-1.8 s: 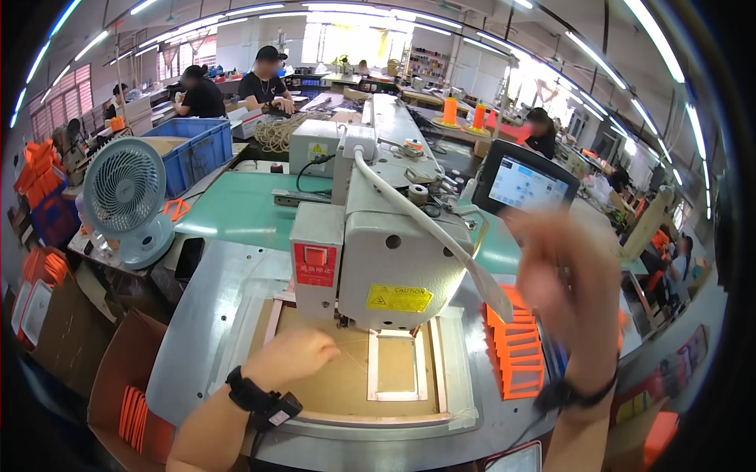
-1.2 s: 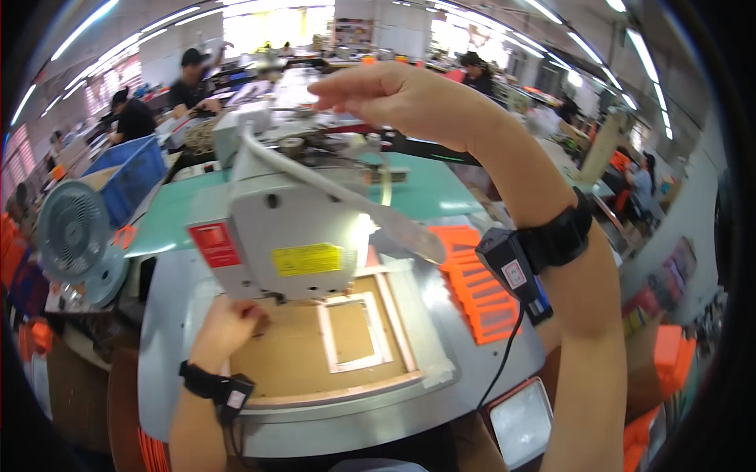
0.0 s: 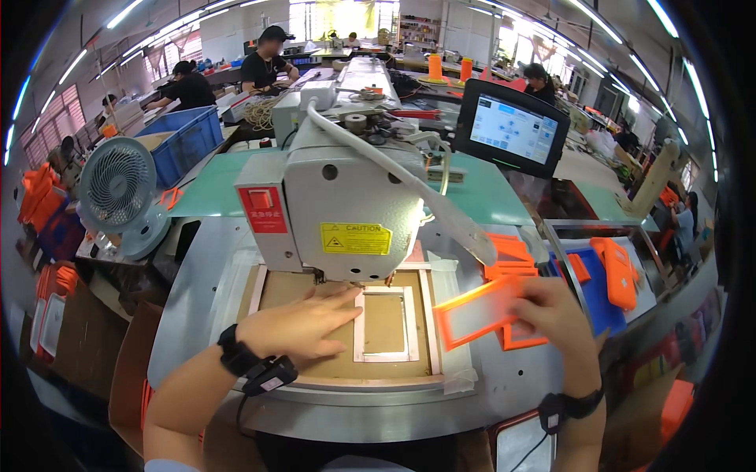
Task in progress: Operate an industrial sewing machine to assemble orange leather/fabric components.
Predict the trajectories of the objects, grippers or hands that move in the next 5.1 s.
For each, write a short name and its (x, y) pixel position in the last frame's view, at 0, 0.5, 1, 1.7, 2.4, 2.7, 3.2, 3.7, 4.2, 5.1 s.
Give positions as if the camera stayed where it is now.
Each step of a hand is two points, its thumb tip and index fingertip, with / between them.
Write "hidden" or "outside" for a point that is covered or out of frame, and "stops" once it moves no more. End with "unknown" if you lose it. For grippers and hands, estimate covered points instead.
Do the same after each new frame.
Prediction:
orange-bordered clear window patch: (480, 313) (394, 326) (390, 329) (391, 335) (389, 333) (388, 330) (389, 329) (388, 332) (388, 316) (388, 316)
left hand: (340, 349)/(358, 307) (341, 345)/(363, 310) (346, 348)/(371, 314) (367, 347)/(363, 311) (356, 351)/(366, 309) (345, 376)/(381, 354) (340, 371)/(374, 351) (344, 377)/(368, 356) (332, 357)/(359, 348) (333, 339)/(354, 328)
right hand: (511, 306)/(511, 313) (407, 300)/(407, 293) (405, 307)/(401, 301) (428, 309)/(421, 297) (414, 325)/(416, 315) (413, 344)/(413, 317) (416, 349)/(412, 309) (410, 357)/(417, 321) (514, 363)/(512, 332) outside

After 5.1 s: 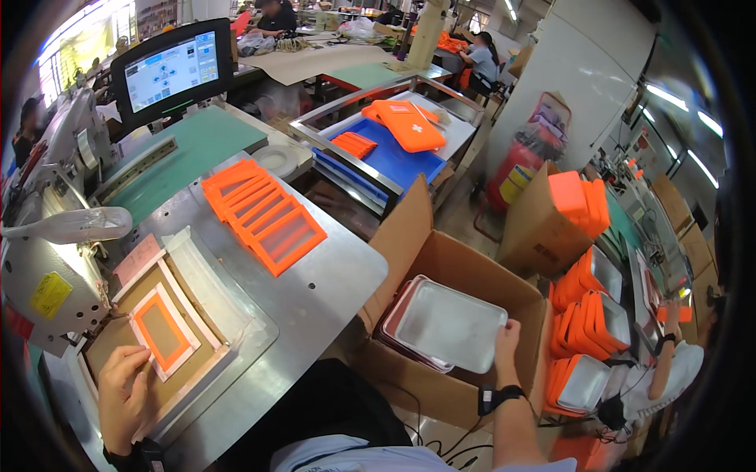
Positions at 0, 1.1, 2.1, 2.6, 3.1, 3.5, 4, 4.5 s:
orange first-aid case shell with silver lining: (450, 326) (187, 343) (104, 395) (126, 366) (130, 364) (133, 360) (137, 359) (138, 353)
left hand: (140, 379)/(145, 358) (281, 445)/(280, 419) (108, 450)/(94, 441) (138, 447)/(128, 436) (138, 443)/(138, 432) (156, 429)/(142, 419) (160, 403)/(134, 342) (185, 415)/(156, 351)
right hand: (502, 326)/(503, 323) (341, 388)/(329, 340) (211, 346)/(187, 334) (236, 347)/(223, 342) (235, 348)/(221, 345) (231, 350)/(222, 346) (228, 355)/(224, 351) (228, 358)/(223, 352)

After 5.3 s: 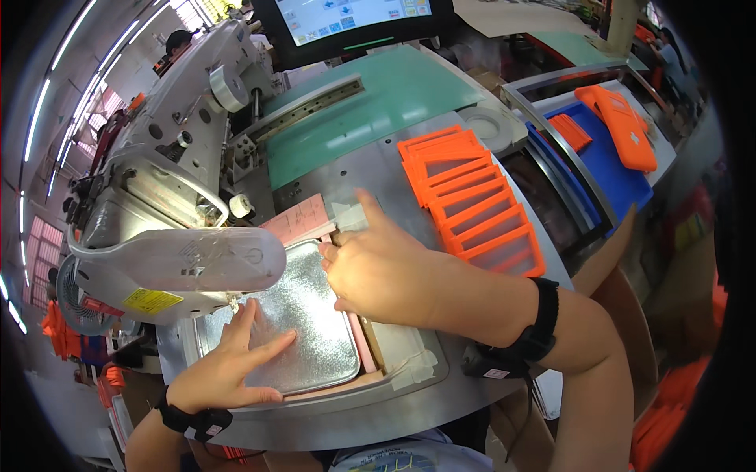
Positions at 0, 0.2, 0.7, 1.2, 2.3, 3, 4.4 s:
left hand: (284, 404)/(286, 338) (286, 399)/(289, 336) (301, 391)/(297, 317) (291, 381)/(292, 308) (284, 392)/(272, 305) (306, 383)/(299, 314) (306, 383)/(299, 321)
right hand: (354, 300)/(348, 273) (362, 332)/(353, 281) (374, 329)/(364, 277) (376, 319)/(350, 247) (340, 319)/(351, 288) (380, 323)/(348, 254) (381, 335)/(353, 267)

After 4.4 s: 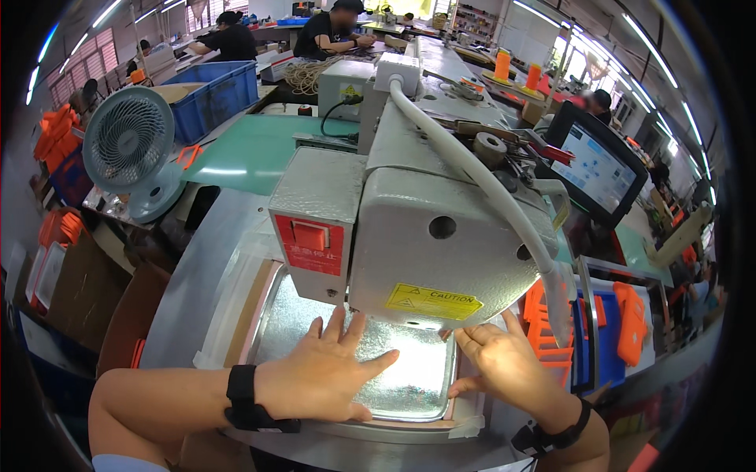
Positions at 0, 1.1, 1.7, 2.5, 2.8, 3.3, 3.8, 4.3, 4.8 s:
orange first-aid case shell with silver lining: (354, 348) (332, 322) (347, 314) (377, 326) (379, 330) (371, 321) (365, 350) (321, 352) (251, 336)
left hand: (364, 408)/(392, 352) (330, 379)/(356, 327) (336, 347)/(347, 308) (384, 342)/(380, 311) (392, 340)/(386, 317) (386, 358)/(380, 305) (302, 342)/(285, 291) (223, 349)/(222, 303) (233, 389)/(229, 350)
right hand: (449, 393)/(459, 333) (416, 364)/(423, 317) (422, 318)/(425, 283) (463, 270)/(450, 248) (457, 279)/(449, 244) (462, 337)/(465, 283) (450, 374)/(473, 330) (413, 356)/(422, 322) (373, 383)/(364, 356)

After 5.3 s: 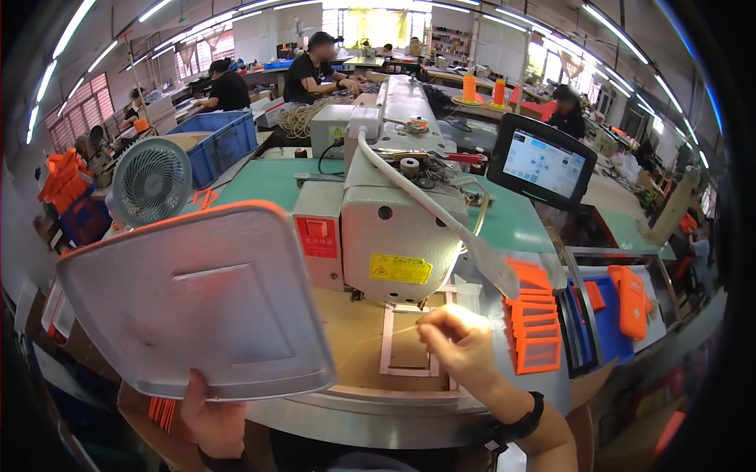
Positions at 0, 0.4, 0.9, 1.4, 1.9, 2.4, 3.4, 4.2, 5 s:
orange-bordered clear window patch: hidden hidden hidden hidden hidden (146, 360) (161, 364) (169, 363) (111, 401)
orange first-aid case shell with silver lining: (198, 304) (206, 322) (245, 285) (259, 263) (204, 278) (150, 319) (158, 326) (162, 325) (94, 394)
left hand: (187, 374)/(189, 345) (199, 358)/(206, 333) (231, 334)/(225, 296) (239, 313)/(226, 293) (199, 325)/(187, 312) (196, 309)/(229, 283) (204, 316)/(234, 289) (208, 313)/(234, 285) (111, 381)/(116, 361)
right hand: (420, 330)/(420, 329) (410, 343)/(408, 340) (439, 299)/(436, 304) (430, 309)/(434, 316) (391, 390)/(380, 387) (387, 391)/(376, 386) (392, 387)/(379, 385) stops

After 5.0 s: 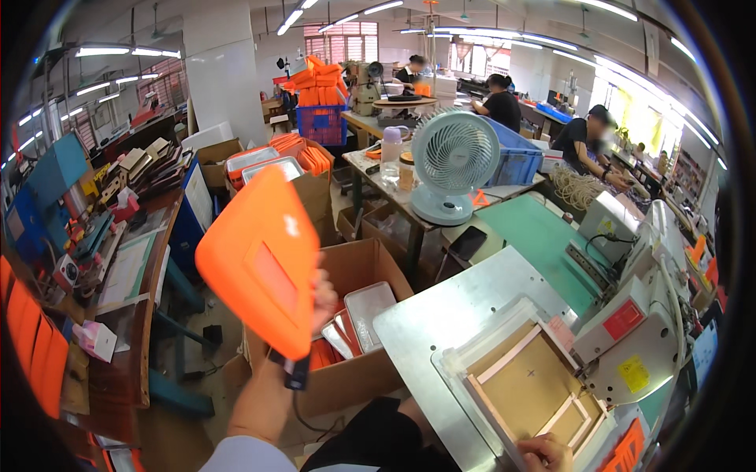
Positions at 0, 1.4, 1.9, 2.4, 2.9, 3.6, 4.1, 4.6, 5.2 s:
orange-bordered clear window patch: outside outside outside outside (568, 437) (558, 433) (556, 435) (553, 435) (561, 428)
left hand: (292, 266)/(317, 258) (506, 443)/(539, 432) (508, 380)/(540, 356) (509, 402)/(542, 385) (527, 422)/(557, 407) (528, 436)/(561, 418) (528, 433)/(560, 418) (514, 435)/(538, 444) (519, 429)/(544, 436)
right hand: (528, 455)/(524, 445) outside unknown

